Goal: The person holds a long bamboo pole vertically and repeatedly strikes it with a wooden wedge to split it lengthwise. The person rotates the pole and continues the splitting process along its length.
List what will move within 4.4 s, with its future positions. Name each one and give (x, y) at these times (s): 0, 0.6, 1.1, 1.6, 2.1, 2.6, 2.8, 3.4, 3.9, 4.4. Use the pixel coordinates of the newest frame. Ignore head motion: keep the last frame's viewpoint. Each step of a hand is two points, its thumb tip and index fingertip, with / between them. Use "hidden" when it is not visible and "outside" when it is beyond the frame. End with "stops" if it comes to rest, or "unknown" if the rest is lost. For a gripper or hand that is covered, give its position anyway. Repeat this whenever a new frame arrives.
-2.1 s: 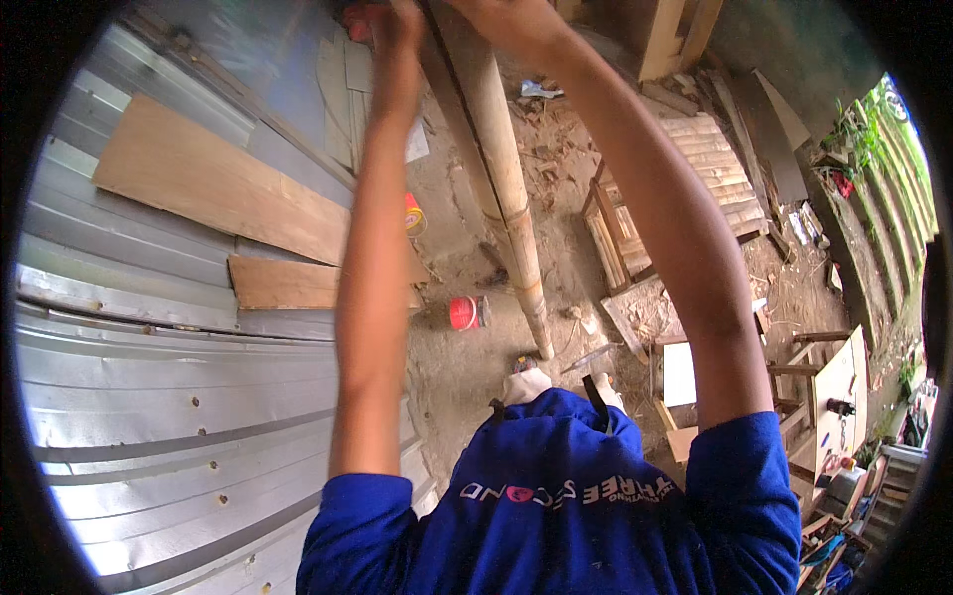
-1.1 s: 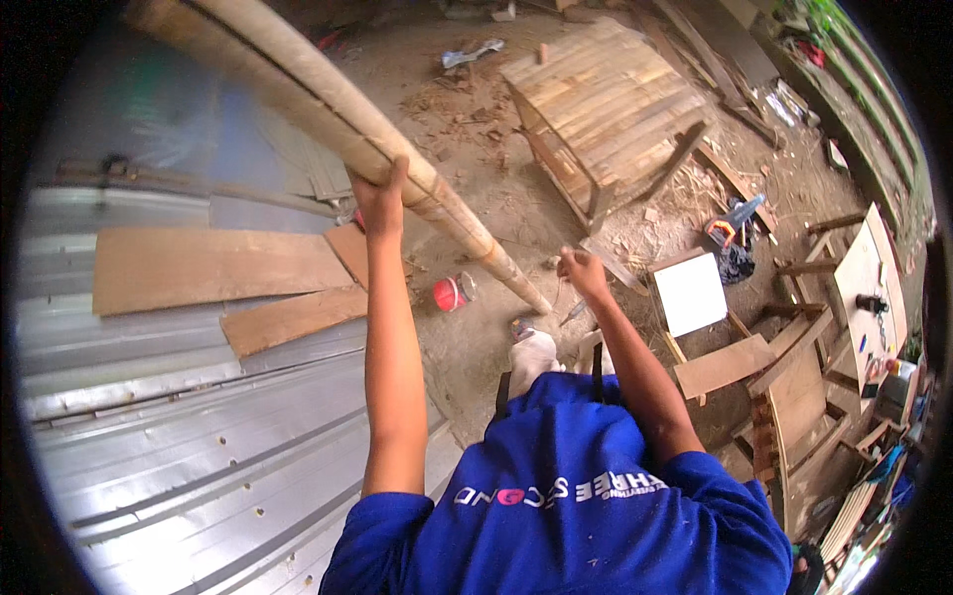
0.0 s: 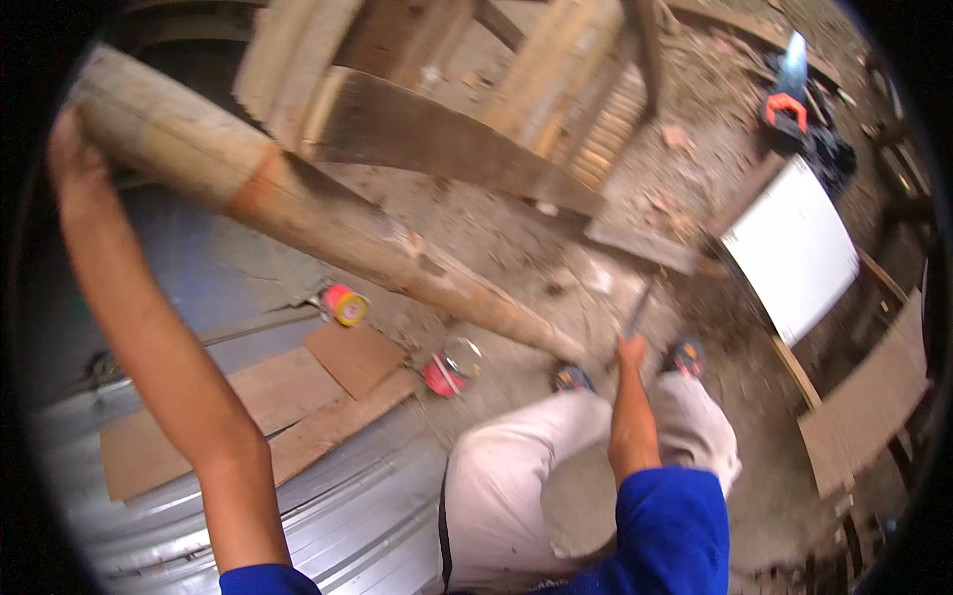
long bamboo pole: hidden (202, 173) (46, 245) (42, 331) (49, 399) hidden hidden hidden hidden hidden
machete: (637, 312) (628, 316) (631, 386) (241, 499) (121, 480) (163, 498) (178, 517) (175, 525) (172, 518) (133, 489)
right hand: (616, 336)/(633, 340) (622, 337)/(626, 341) (636, 446)/(624, 478) unknown

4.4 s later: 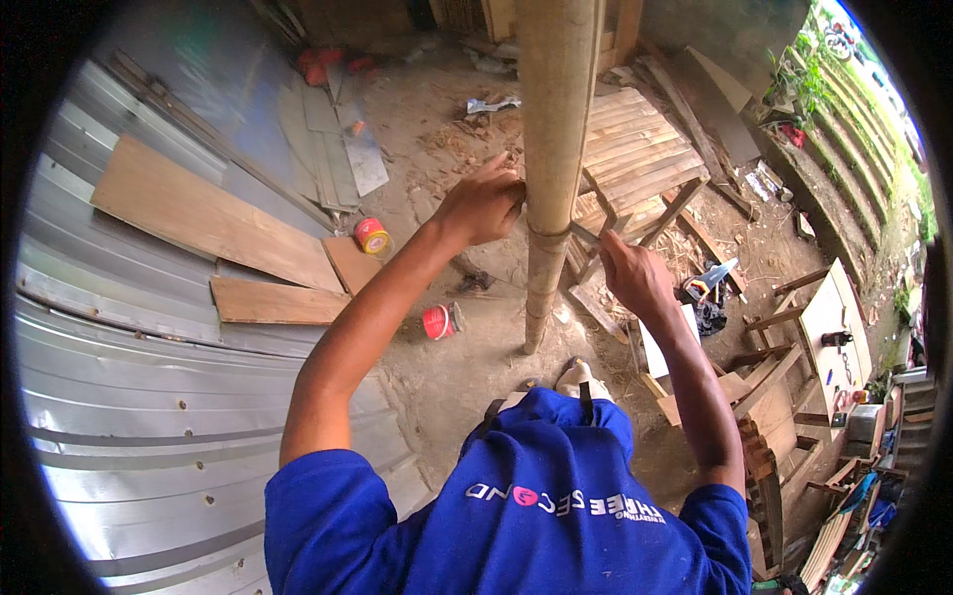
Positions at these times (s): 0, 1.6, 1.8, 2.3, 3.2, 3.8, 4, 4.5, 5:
long bamboo pole: (554, 156) (566, 201) (568, 171) (567, 165) (545, 165) (592, 152) (637, 166) (729, 182) (737, 187)
machete: (582, 234) (580, 288) (573, 286) (575, 284) (558, 301) (589, 295) (623, 299) (668, 297) (735, 248)
left hand: (517, 199)/(533, 189) (542, 246)/(542, 238) (577, 193)/(554, 160) (599, 179)/(566, 154) (576, 201)/(547, 165) (622, 196)/(588, 156) (659, 213)/(632, 172) (732, 225)/(720, 193) (742, 213)/(735, 189)
right hand: (604, 259)/(607, 244) (583, 303)/(596, 305) (582, 302)/(593, 302) (587, 307)/(594, 309) (565, 325)/(569, 329) (603, 310)/(609, 321) (644, 328)/(646, 333) (695, 334)/(689, 341) (667, 339)/(660, 348)

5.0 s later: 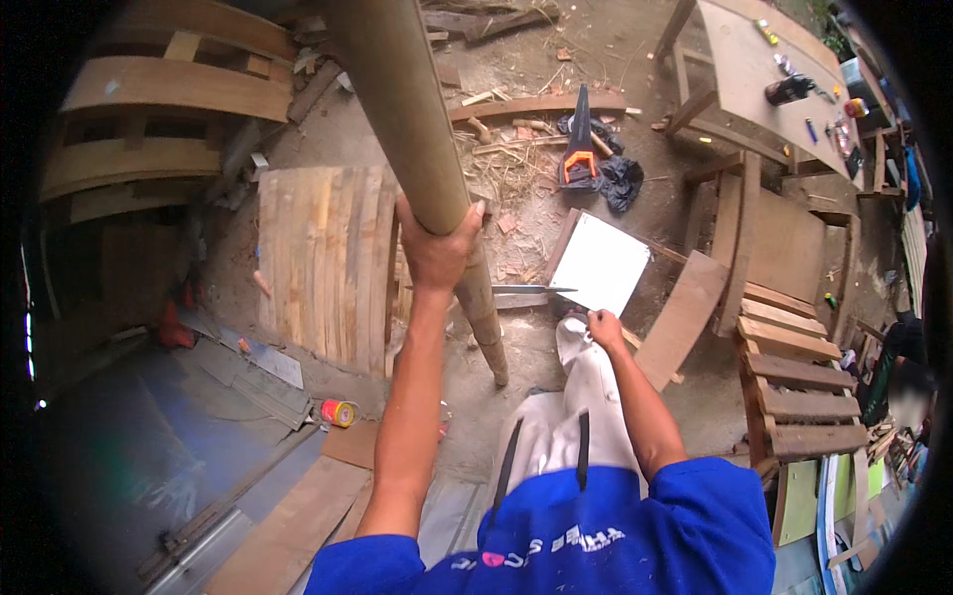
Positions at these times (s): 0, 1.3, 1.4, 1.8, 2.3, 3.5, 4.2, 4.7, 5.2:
long bamboo pole: (429, 178) (442, 192) (431, 196) (322, 270) (258, 479) outside outside outside outside
machete: (521, 289) (521, 255) (519, 262) (488, 361) hidden outside outside outside outside
flat wooden club: (520, 300) (506, 311) (509, 308) (525, 287) (517, 392) (402, 501) (391, 546) (404, 544) (417, 534)
left hand: (481, 205)/(431, 184) (459, 198)/(440, 181) (452, 213)/(428, 190) (406, 320)/(380, 285) (369, 520)/(348, 484) outside outside/(296, 591) outside outside
right hand: (585, 311)/(589, 321) (535, 311)/(535, 301) (530, 319)/(533, 299) (531, 333)/(548, 315) (540, 446)/(546, 414) (453, 527)/(444, 504) (448, 547)/(423, 532) (443, 545)/(436, 529) (453, 532)/(440, 516)

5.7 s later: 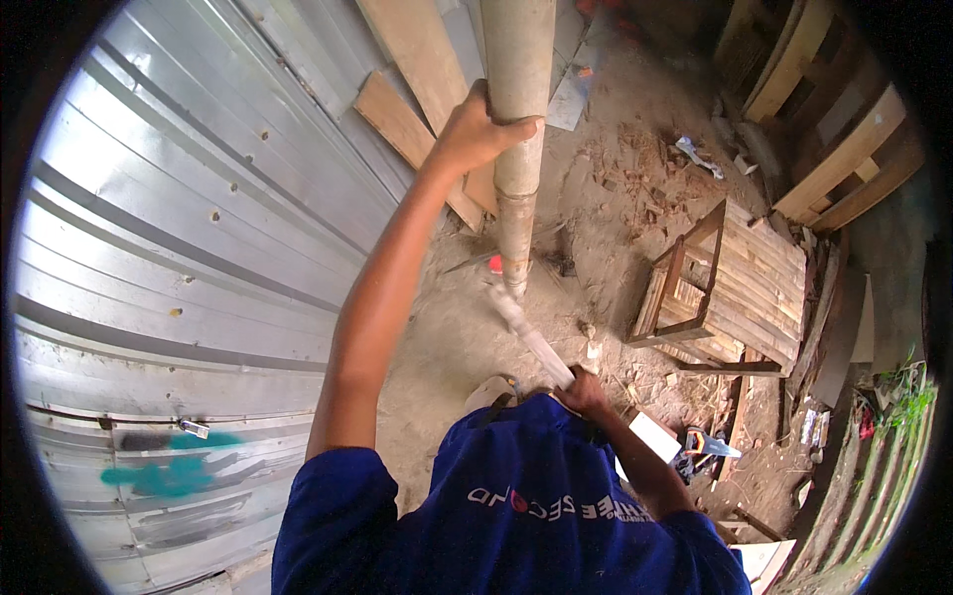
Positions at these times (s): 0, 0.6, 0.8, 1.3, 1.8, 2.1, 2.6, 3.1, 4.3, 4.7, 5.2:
long bamboo pole: (518, 119) (484, 148) (476, 152) (521, 169) (562, 178) (581, 168) (572, 171) (553, 169) (452, 128) (444, 125) (422, 120)
machete: (479, 259) (470, 262) (461, 265) (481, 272) (497, 269) (504, 265) (505, 263) (503, 263) hidden hidden hidden
flat wooden club: (533, 339) (560, 264) (548, 262) (539, 294) (578, 255) (568, 283) (600, 251) (592, 285) (526, 311) (518, 298) (510, 311)
left hand: (539, 127)/(505, 90) (514, 148)/(477, 119) (496, 165)/(461, 130) (472, 285)/(461, 275) (492, 277)/(485, 270) (498, 270)/(491, 264) (492, 267)/(494, 263) (498, 276)/(504, 240) (494, 157)/(470, 128) (474, 148)/(446, 125) (456, 132)/(426, 112)
right hand: (554, 384)/(568, 368) (550, 323)/(565, 310) (539, 327)/(553, 310) (536, 345)/(551, 334) (554, 315)/(565, 306) (554, 321)/(564, 319) (560, 320)/(565, 317) (552, 335)/(555, 339) (522, 337)/(529, 336) (561, 315)/(557, 322) (507, 337)/(502, 344)

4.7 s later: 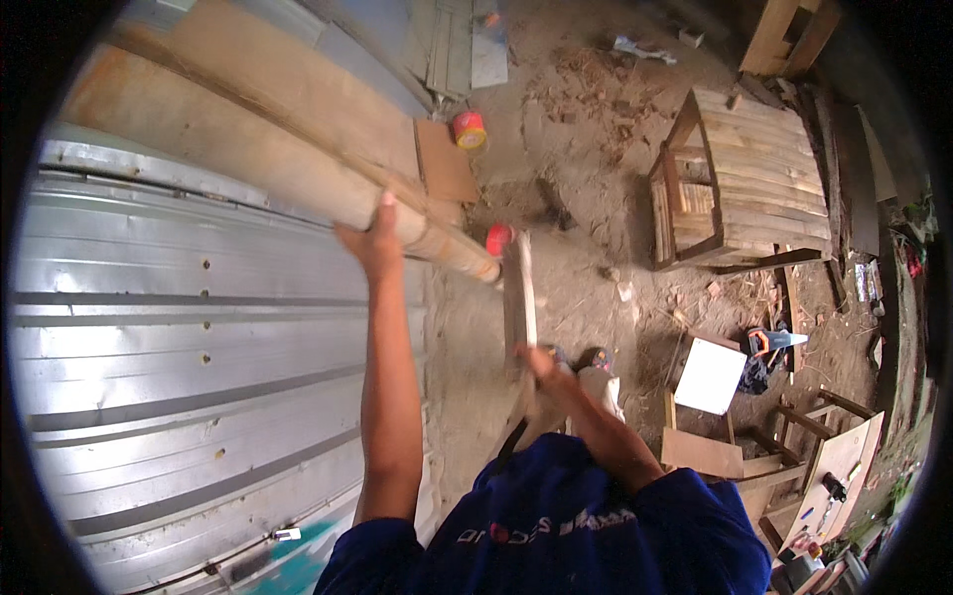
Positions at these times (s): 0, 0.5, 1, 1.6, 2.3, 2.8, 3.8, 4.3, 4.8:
long bamboo pole: (335, 186) (313, 193) (376, 176) (477, 140) (478, 113) (485, 119) (508, 126) (532, 153) (495, 151)
flat wooden club: (520, 295) (520, 307) (634, 286) (668, 275) (580, 249) (585, 223) (614, 231) (731, 191) (653, 239)
left hand: (377, 194)/(341, 180) (351, 186)/(316, 177) (384, 143)/(345, 133) (517, 89)/(422, 88) (514, 87)/(439, 88) (531, 96)/(445, 86) (565, 135)/(467, 99) (592, 170)/(497, 109) (545, 171)/(475, 114)
right hand: (571, 294)/(570, 300) (527, 336)/(526, 342) (630, 346)/(644, 330) (650, 352)/(660, 339) (576, 297)/(594, 289) (582, 289)/(600, 288) (613, 287)/(642, 281) (666, 264)/(690, 262) (682, 290)/(687, 276)

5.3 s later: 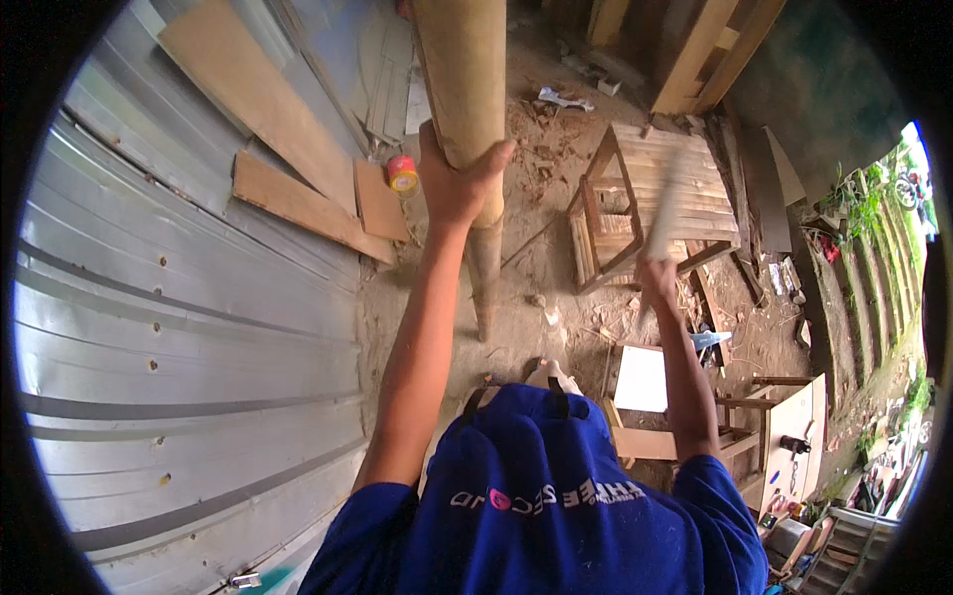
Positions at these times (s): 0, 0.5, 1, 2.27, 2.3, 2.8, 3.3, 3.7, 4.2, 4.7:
long bamboo pole: (472, 134) (457, 144) (452, 149) (473, 159) (476, 156) (486, 156) (469, 156) (470, 156) (442, 154) (412, 162)
machete: (521, 248) (499, 252) (499, 261) (501, 280) (498, 284) (507, 269) (502, 263) (499, 265) (506, 262) (484, 274)
flat wooden club: (664, 211) (680, 219) (561, 249) (541, 283) (544, 280) (572, 238) (599, 239) (580, 257) (635, 272) (528, 299)
left hand: (511, 139)/(459, 113) (495, 141)/(439, 114) (487, 146)/(433, 115) (506, 161)/(462, 125) (511, 161)/(466, 123) (520, 159)/(476, 121) (506, 161)/(459, 126) (504, 158)/(459, 123) (471, 160)/(432, 122) (427, 174)/(406, 138)
right hand: (635, 257)/(635, 260) (616, 262)/(620, 268) (573, 296)/(576, 287) (553, 331)/(570, 308) (552, 333)/(565, 315) (559, 319)/(568, 305) (549, 325)/(560, 307) (544, 328)/(556, 313) (582, 314)/(585, 316) (565, 338)/(571, 334)

